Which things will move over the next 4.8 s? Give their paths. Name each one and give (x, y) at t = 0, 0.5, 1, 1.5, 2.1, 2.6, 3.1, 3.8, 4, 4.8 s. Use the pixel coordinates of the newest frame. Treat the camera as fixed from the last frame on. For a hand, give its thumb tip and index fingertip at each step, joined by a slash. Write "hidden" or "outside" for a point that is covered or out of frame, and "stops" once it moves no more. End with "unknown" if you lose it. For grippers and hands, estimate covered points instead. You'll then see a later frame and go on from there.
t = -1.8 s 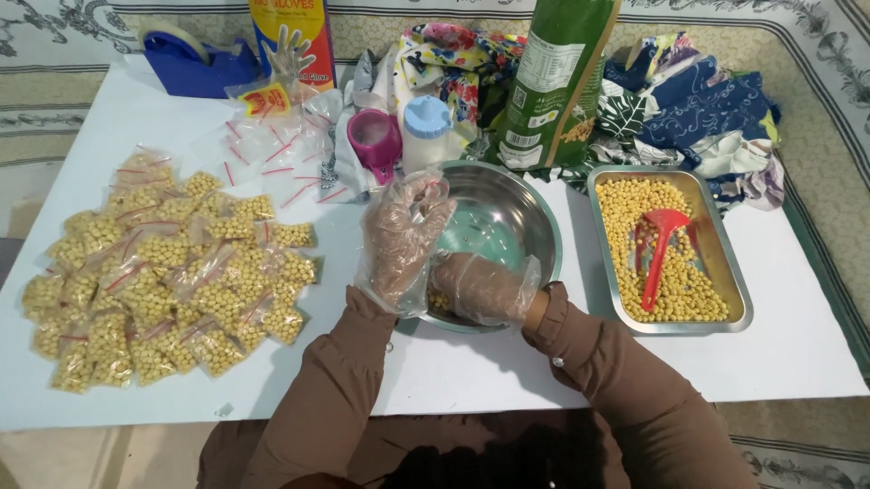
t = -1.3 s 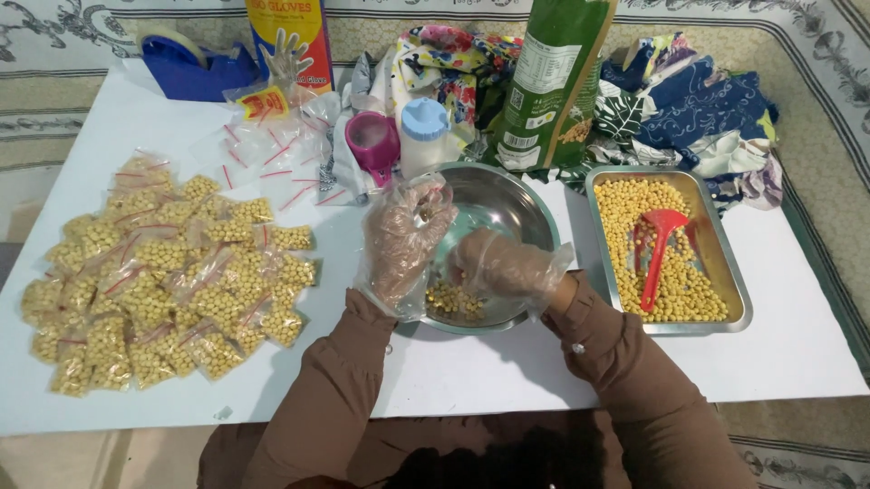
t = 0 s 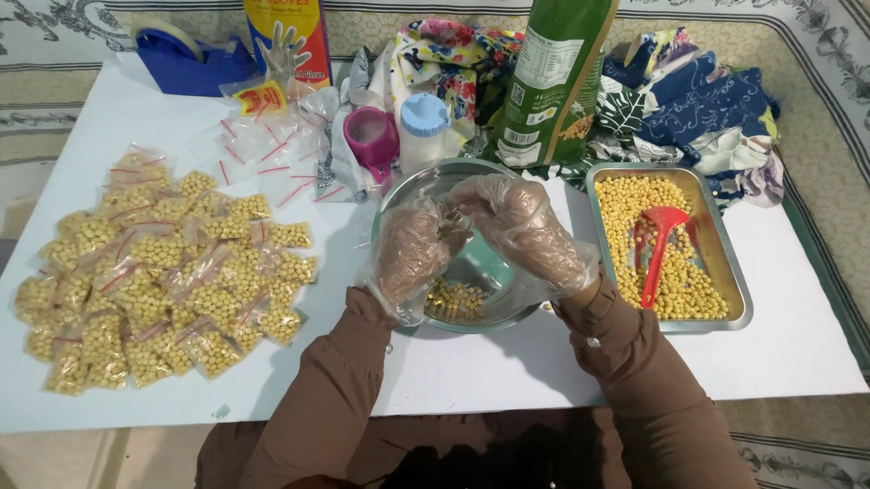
small clear zip bag of yellow beans: (450, 225) (435, 215) (419, 202) (414, 202) (418, 202) (426, 208) (451, 225) (455, 227) (455, 227) (431, 201)
left hand: (468, 231)/(460, 206) (457, 209)/(448, 183) (450, 194)/(426, 167) (447, 194)/(423, 168) (456, 198)/(433, 171) (458, 203)/(438, 180) (471, 224)/(459, 201) (468, 235)/(454, 217) (467, 231)/(452, 217) (459, 202)/(433, 162)
right hand: (474, 208)/(445, 196) (483, 227)/(457, 210) (446, 288)/(451, 283) (448, 290)/(450, 284) (436, 300)/(436, 291) (448, 293)/(444, 282) (485, 244)/(471, 231) (487, 210)/(456, 197) (469, 213)/(449, 196) (466, 262)/(464, 257)

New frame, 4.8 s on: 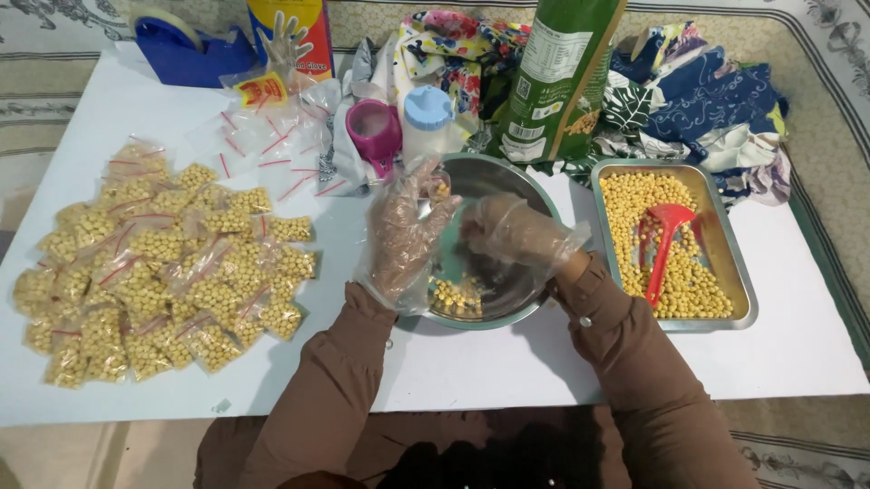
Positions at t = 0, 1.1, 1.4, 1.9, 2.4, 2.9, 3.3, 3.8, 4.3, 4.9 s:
small clear zip bag of yellow beans: (434, 194) (433, 197) (435, 197) (439, 201) (458, 218) (460, 219) (462, 214) (465, 213) (462, 215) (422, 186)
left hand: (463, 196)/(437, 155) (461, 196)/(437, 153) (462, 199)/(440, 156) (462, 208)/(447, 169) (479, 227)/(470, 198) (474, 234)/(460, 205) (473, 224)/(463, 193) (479, 227)/(473, 186) (482, 217)/(471, 176) (448, 185)/(435, 172)
right hand: (469, 256)/(467, 251) (455, 295)/(450, 289) (446, 294)/(446, 289) (476, 270)/(481, 267) (479, 214)/(462, 207) (483, 207)/(454, 189) (474, 198)/(461, 178) (490, 190)/(472, 166) (468, 206)/(463, 175) (471, 240)/(444, 219)

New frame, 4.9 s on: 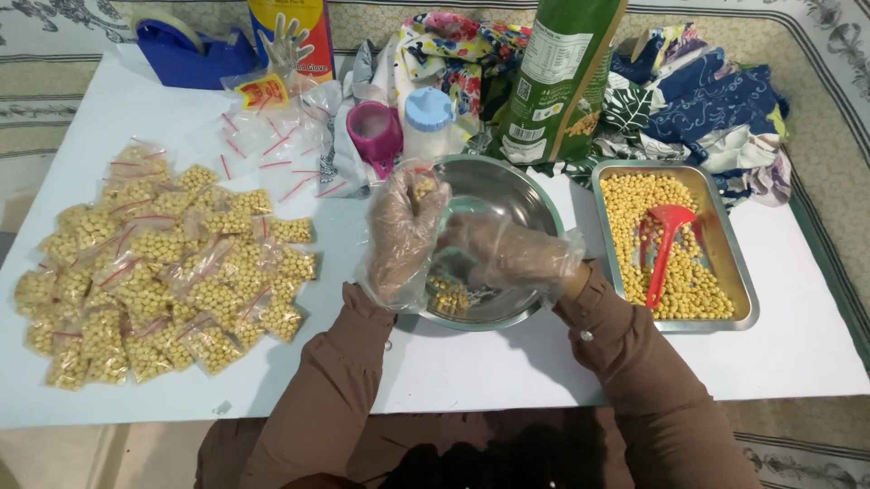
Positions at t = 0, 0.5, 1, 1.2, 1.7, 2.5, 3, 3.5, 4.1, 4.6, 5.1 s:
small clear zip bag of yellow beans: (423, 187) (420, 186) (425, 189) (429, 190) (446, 206) (460, 217) (443, 199) (428, 188) stops
left hand: (449, 187)/(436, 174) (448, 184)/(427, 163) (456, 181)/(438, 174) (462, 189)/(444, 180) (470, 193)/(462, 187) (489, 225)/(474, 204) (465, 206)/(457, 178) (459, 185)/(436, 170) stops
right hand: (472, 241)/(445, 221) (446, 265)/(433, 254) (431, 291)/(432, 285) (431, 293)/(438, 288) (481, 226)/(482, 228) (486, 208)/(460, 189) (493, 198)/(479, 184) (471, 232)/(461, 234) (445, 265)/(440, 265) (446, 286)/(445, 284) (441, 301)/(452, 296)

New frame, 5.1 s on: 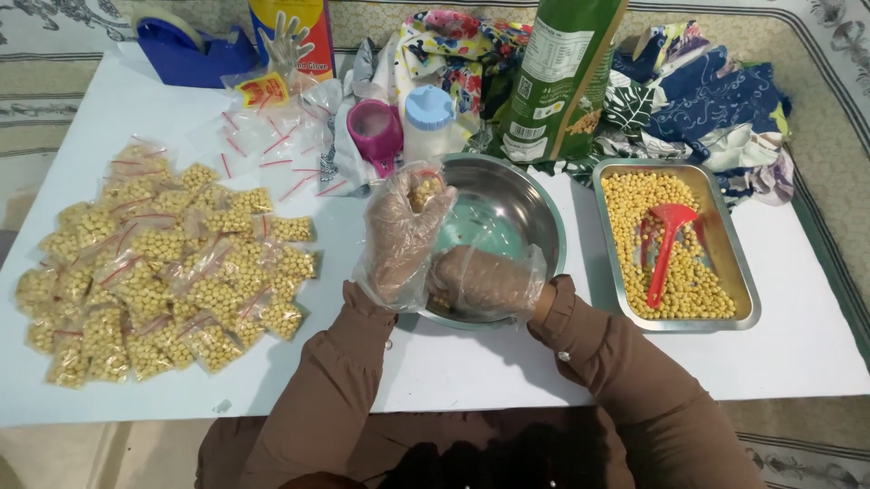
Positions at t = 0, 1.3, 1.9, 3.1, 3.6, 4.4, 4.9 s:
small clear zip bag of yellow beans: (426, 189) (459, 216) (447, 205) (454, 199) (458, 206) (455, 206) (407, 227)
left hand: (455, 185)/(435, 167) (488, 214)/(479, 188) (471, 217)/(463, 184) (466, 185)/(460, 168) (464, 189)/(461, 182) (451, 190)/(451, 184) (393, 210)/(390, 208)
right hand: (439, 300)/(450, 295) (480, 206)/(456, 187) (464, 202)/(460, 194) (479, 186)/(464, 178) (475, 193)/(463, 183) (464, 195)/(461, 192) (409, 203)/(406, 205)

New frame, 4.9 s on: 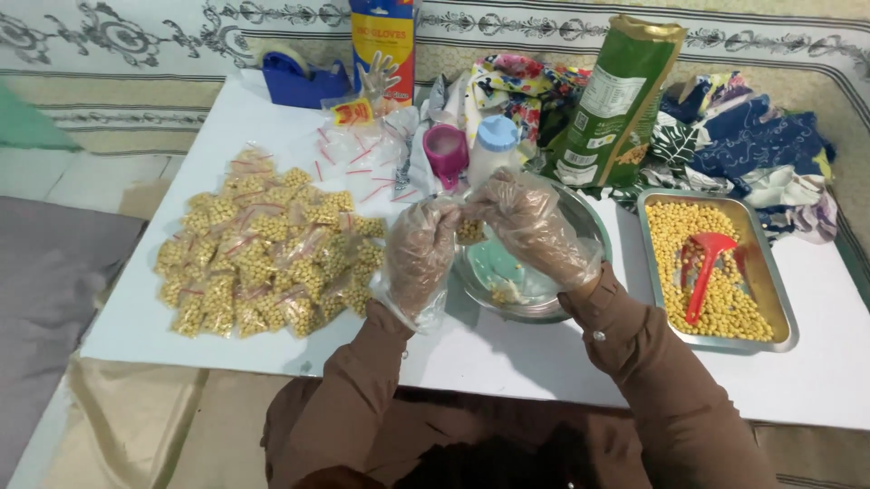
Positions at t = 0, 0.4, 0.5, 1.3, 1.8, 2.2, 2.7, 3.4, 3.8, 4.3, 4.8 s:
small clear zip bag of yellow beans: (469, 227) (364, 243) (354, 243) (307, 219) (316, 212) (327, 209) hidden hidden hidden hidden hidden
red plastic scoop: (707, 266) (707, 266) (707, 266) (707, 266) (707, 266) (707, 266) (707, 266) (699, 269) (715, 256) (721, 218) (752, 258)
left hand: (459, 211)/(455, 210) (354, 231)/(351, 228) (344, 236)/(346, 230) (298, 232)/(304, 224) (331, 235)/(330, 247) (338, 244)/(321, 244) (332, 213)/(322, 196) (654, 276)/(663, 262) (654, 274)/(646, 264) (644, 275)/(649, 242) (667, 314)/(657, 270)
right hand: (472, 207)/(468, 209) (364, 218)/(359, 216) (346, 217)/(344, 219) (316, 194)/(319, 199) (329, 224)/(344, 223) (345, 235)/(359, 235) (366, 208)/(355, 195) (712, 271)/(696, 266) (722, 277)/(714, 269) (745, 210)/(735, 219) (773, 272)/(773, 258)

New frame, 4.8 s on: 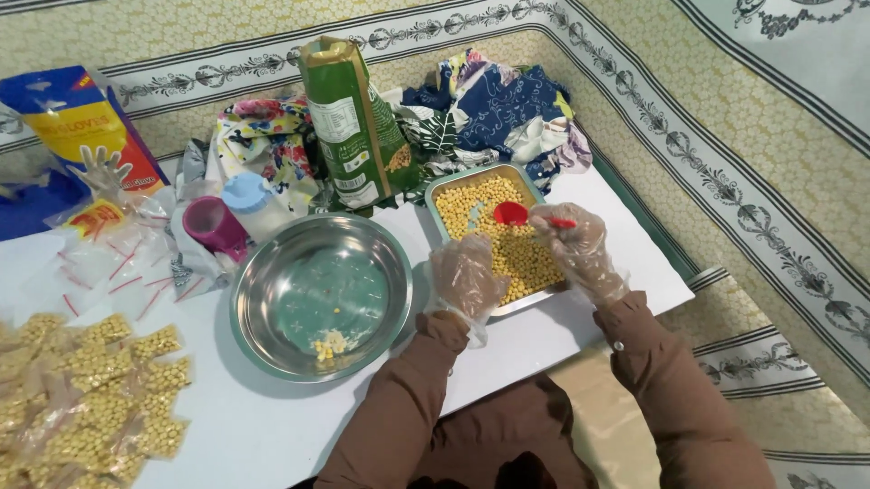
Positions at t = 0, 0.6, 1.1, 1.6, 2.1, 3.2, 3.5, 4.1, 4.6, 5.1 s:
red plastic scoop: (531, 217) (536, 265) (550, 253) (536, 243) (354, 267) (530, 222) (528, 244) (540, 248) (544, 243) (447, 248)
left hand: (505, 285)/(484, 249) (511, 275)/(491, 251) (498, 255)/(491, 237) (488, 257)/(481, 238) (309, 282)/(304, 258) (489, 283)/(478, 252) (496, 275)/(488, 248) (487, 257)/(488, 242) (502, 263)/(498, 241) (401, 268)/(396, 242)
right hand: (541, 229)/(535, 218) (552, 274)/(563, 291) (556, 239)/(551, 250) (548, 224)/(540, 234) (351, 248)/(349, 255) (533, 224)/(530, 218) (527, 245)/(524, 239) (555, 233)/(547, 241) (556, 229)/(549, 238) (459, 229)/(450, 240)

